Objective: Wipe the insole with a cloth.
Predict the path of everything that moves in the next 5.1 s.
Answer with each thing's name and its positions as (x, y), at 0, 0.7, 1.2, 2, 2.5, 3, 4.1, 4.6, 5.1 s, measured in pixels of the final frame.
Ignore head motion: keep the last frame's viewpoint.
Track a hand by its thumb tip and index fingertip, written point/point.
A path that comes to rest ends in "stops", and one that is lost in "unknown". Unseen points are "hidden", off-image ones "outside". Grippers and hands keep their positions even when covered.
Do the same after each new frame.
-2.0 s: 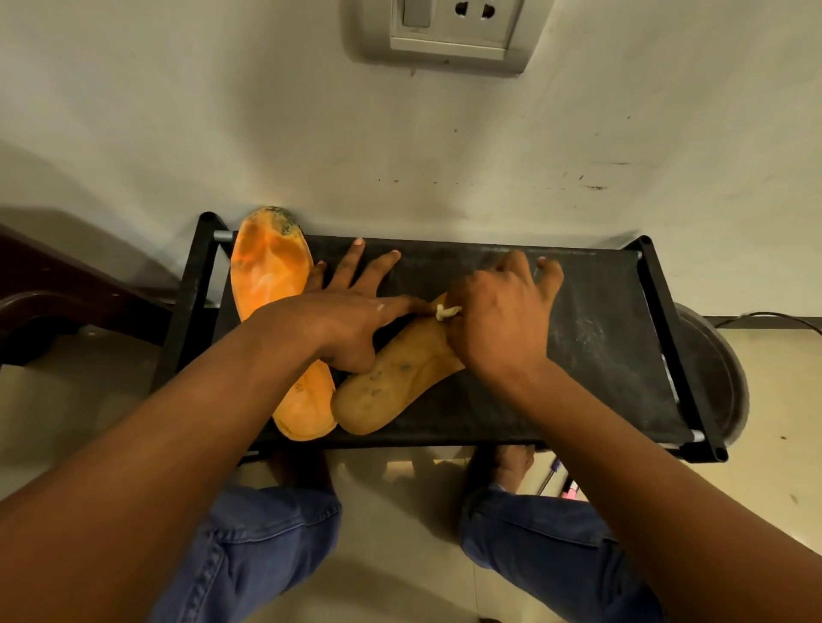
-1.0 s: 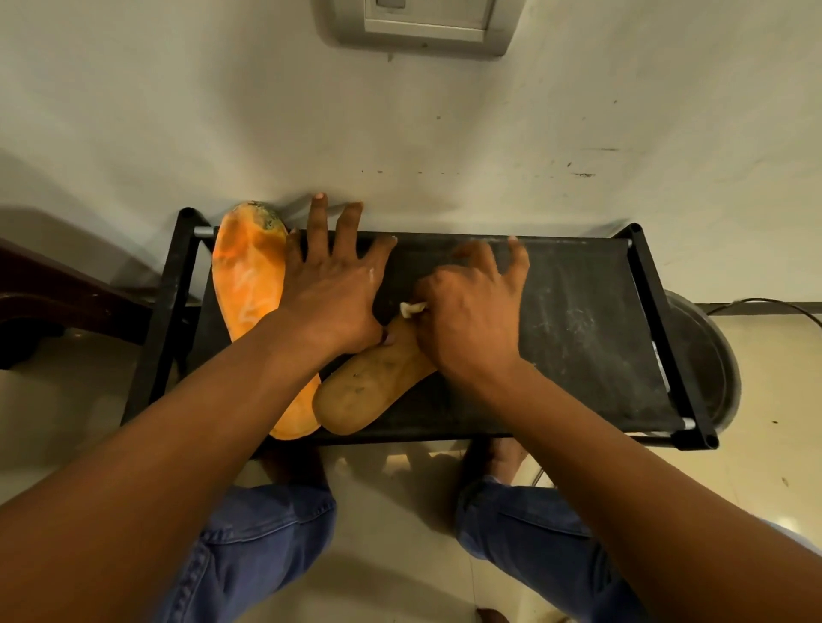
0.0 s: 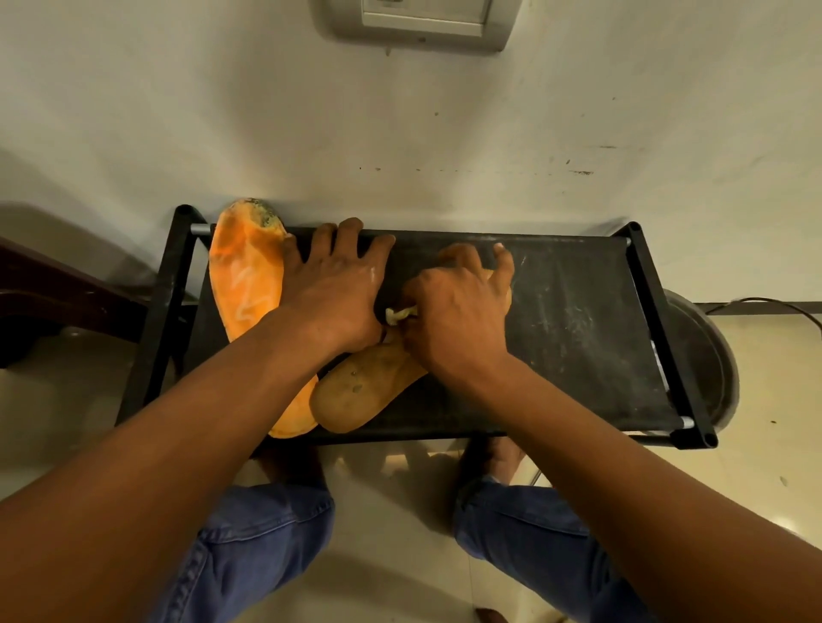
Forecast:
orange insole with tan underside: (398, 352) (400, 350) (407, 343) (409, 342) (410, 340) (437, 333) (451, 355) (427, 312) (425, 316)
small pale yellow cloth: (399, 313) (405, 307) (430, 293) (458, 283) (485, 273) (507, 277) (480, 261) (464, 253) (442, 287)
left hand: (393, 332)/(390, 228) (391, 329)/(389, 226) (398, 324)/(419, 250) (398, 328)/(436, 276) (389, 326)/(436, 275) (456, 351)/(436, 276) (430, 314)/(423, 286) (420, 308)/(426, 226) (421, 333)/(433, 249)
right hand: (404, 315)/(410, 308) (412, 306)/(415, 302) (439, 290)/(444, 289) (477, 282)/(473, 280) (511, 273)/(507, 271) (514, 270)/(503, 271) (486, 254)/(484, 251) (470, 255)/(463, 246) (445, 286)/(462, 286)

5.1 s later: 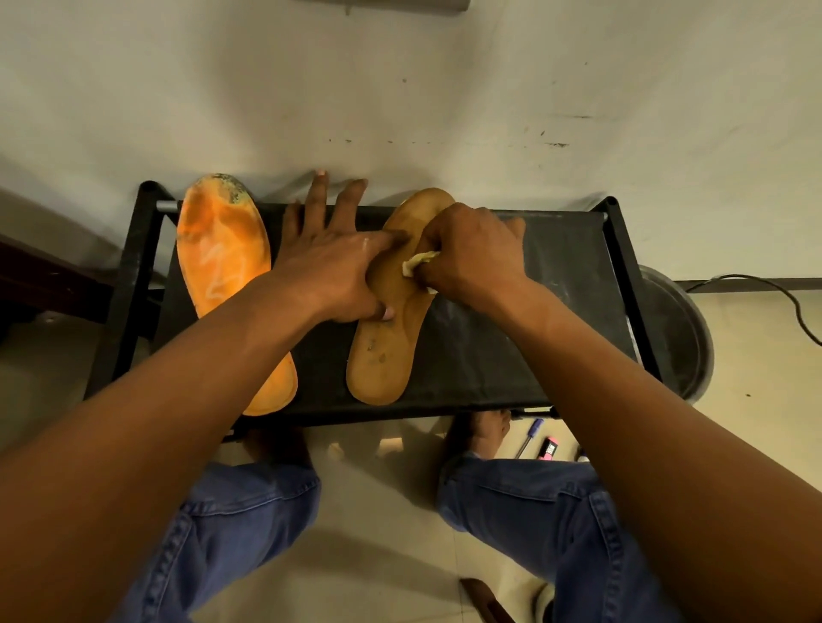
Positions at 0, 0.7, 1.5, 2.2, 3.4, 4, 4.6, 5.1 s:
orange insole with tan underside: (401, 293) (396, 291) (397, 293) (396, 289) (387, 286) (407, 254) (400, 272) (399, 293)
small pale yellow cloth: (417, 263) (416, 311) (418, 340) (410, 339) (388, 328) (357, 341) (371, 378) (432, 260)
left hand: (396, 310)/(408, 225) (390, 307)/(406, 227) (391, 314)/(405, 222) (395, 318)/(403, 221) (389, 305)/(408, 220) (353, 289)/(406, 226) (379, 293)/(405, 229) (383, 262)/(382, 215)
right hand: (421, 263)/(437, 262) (406, 301)/(425, 288) (410, 319)/(419, 301) (420, 324)/(428, 316) (390, 313)/(404, 293) (357, 331)/(371, 324) (366, 381)/(359, 363) (424, 271)/(436, 261)

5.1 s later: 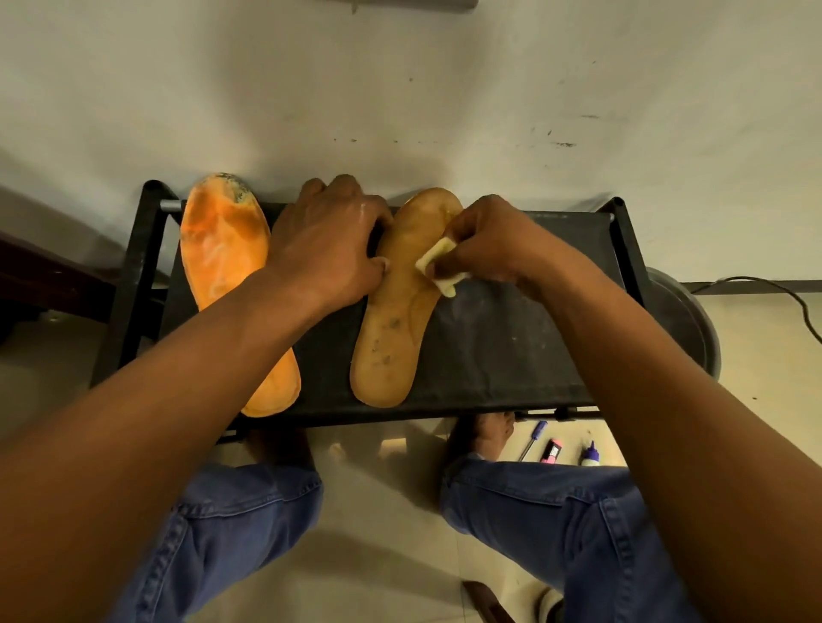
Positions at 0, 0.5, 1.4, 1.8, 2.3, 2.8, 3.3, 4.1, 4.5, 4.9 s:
orange insole with tan underside: (403, 294) (420, 290) (404, 284) (429, 288) (429, 295) (412, 296) (401, 293) (402, 281) stops
orange insole with white smears: (232, 275) (232, 275) (232, 275) (232, 275) (232, 275) (232, 275) (232, 275) (232, 275) (222, 302) (206, 302)
small pale yellow cloth: (437, 261) (441, 230) (445, 185) (466, 183) (439, 231) (429, 301) (427, 369) (400, 239) (303, 259) (265, 260)
left hand: (388, 262)/(386, 215) (404, 255)/(380, 246) (384, 252)/(387, 238) (394, 269)/(399, 248) (396, 278)/(395, 253) (400, 284)/(397, 244) (401, 283)/(397, 246) (354, 235)/(333, 191) (280, 238)/(226, 172) (249, 220)/(192, 169)
right hand: (428, 271)/(441, 262) (438, 233)/(447, 232) (447, 186)/(450, 185) (466, 187)/(464, 178) (448, 235)/(437, 216) (423, 293)/(427, 271) (418, 363)/(414, 337) (390, 237)/(398, 232) (295, 255)/(301, 253) (254, 256)/(263, 255)

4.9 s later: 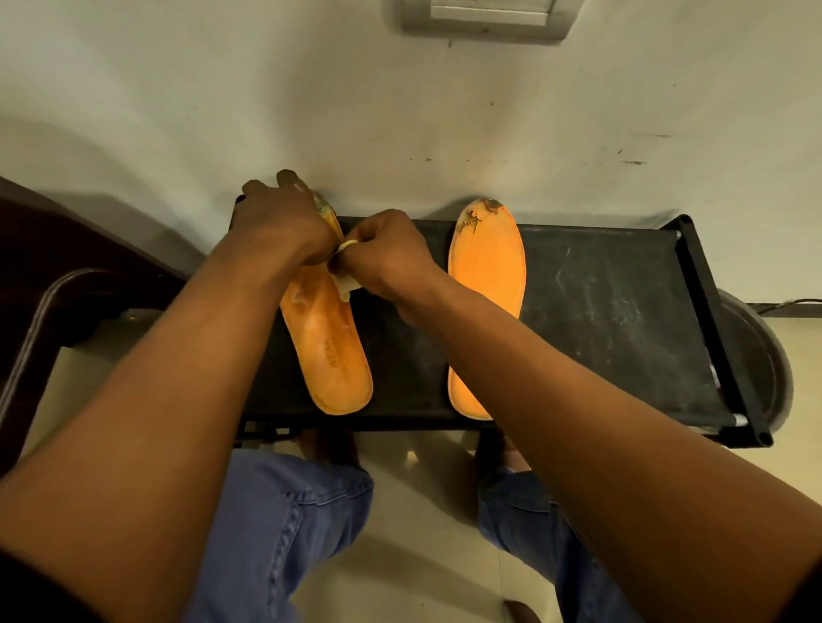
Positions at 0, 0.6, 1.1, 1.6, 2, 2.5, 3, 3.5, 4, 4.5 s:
orange insole with white smears: (317, 306) (319, 301) (377, 314) (393, 306) (386, 308) (353, 324) (348, 342) (341, 344) (341, 344) (346, 353)
small pale yellow cloth: (343, 270) (365, 266) (451, 266) (407, 265) (407, 266) (380, 291) (374, 292) (373, 291) (379, 285) (383, 287)
left hand: (328, 233)/(280, 187) (332, 224)/(339, 198) (399, 269)/(407, 225) (385, 333)/(363, 258) (398, 352)/(366, 286) (381, 358)/(366, 272) (380, 356)/(366, 273) (379, 355)/(365, 271) (381, 356)/(367, 272) (387, 360)/(369, 274)
right hand: (334, 266)/(341, 265) (359, 266)/(362, 257) (446, 267)/(445, 260) (407, 270)/(400, 263) (404, 268)/(399, 257) (382, 287)/(373, 284) (372, 287)/(370, 287) (367, 287)/(370, 290) (371, 286)/(378, 285) (370, 287)/(378, 287)

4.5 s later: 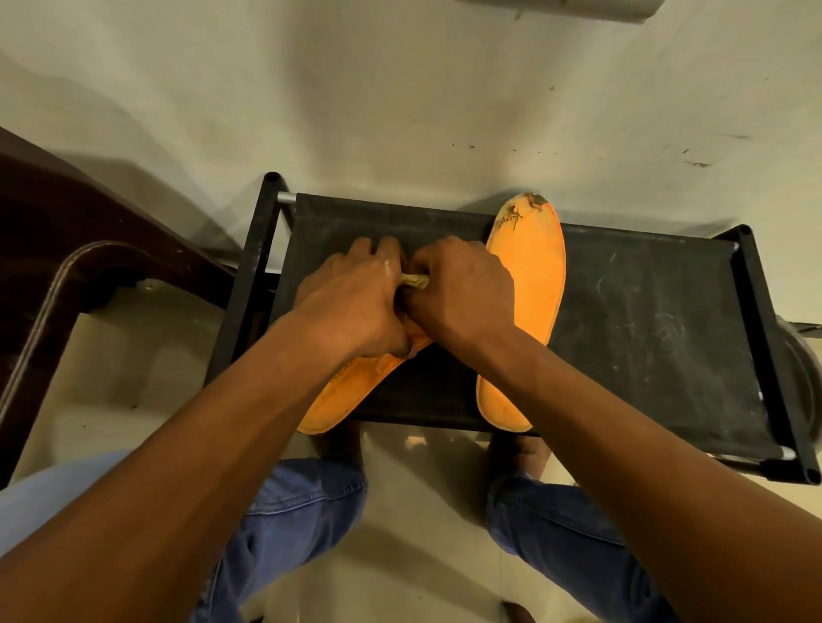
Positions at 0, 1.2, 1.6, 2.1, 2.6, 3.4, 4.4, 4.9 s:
orange insole with white smears: (383, 360) (410, 324) (414, 326) (413, 323) (415, 322) (415, 322) (413, 316) (391, 327)
small pale yellow cloth: (414, 280) (444, 263) (424, 293) (445, 277) (450, 291) (446, 286) (438, 285) (417, 288)
left hand: (412, 358)/(399, 265) (417, 361)/(415, 256) (420, 353)/(415, 257) (417, 355)/(417, 252) (418, 355)/(418, 251) (419, 354)/(419, 251) (420, 351)/(419, 249) (381, 361)/(410, 252)
right hand: (400, 280)/(408, 280) (444, 256)/(448, 244) (422, 287)/(422, 264) (443, 270)/(447, 246) (448, 285)/(451, 263) (454, 282)/(450, 264) (442, 283)/(438, 275) (424, 285)/(421, 277)

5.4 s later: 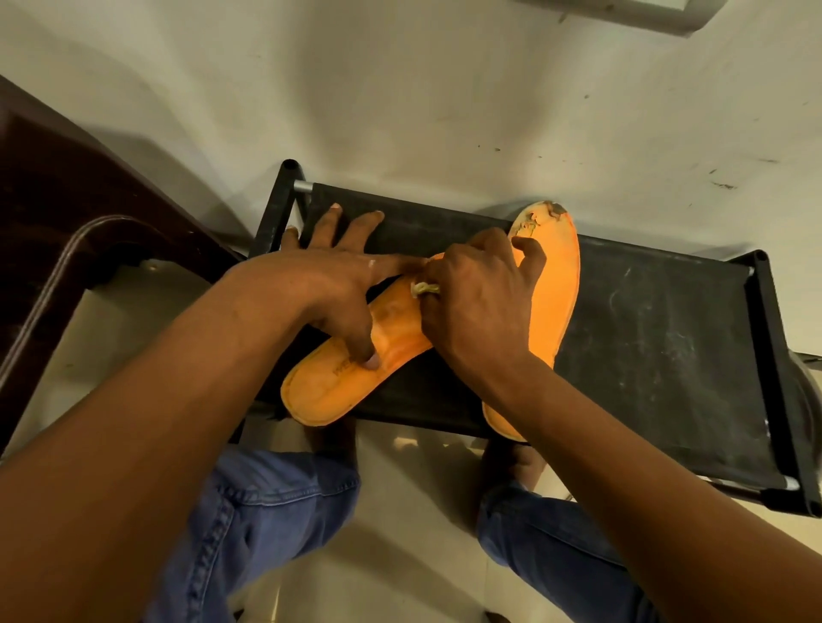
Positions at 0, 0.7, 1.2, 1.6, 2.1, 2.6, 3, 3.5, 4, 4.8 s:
small pale yellow cloth: (424, 289) (405, 303) (395, 304) (396, 304) (408, 295) (421, 292) (427, 307) (434, 318) (418, 332) (391, 356)
right hand: (428, 290)/(426, 284) (407, 299)/(410, 286) (403, 301)/(404, 297) (405, 295)/(407, 296) (420, 289)/(419, 288) (436, 284)/(435, 276) (439, 298)/(437, 283) (440, 305)/(448, 292) (434, 318)/(449, 297) (390, 337)/(405, 321)

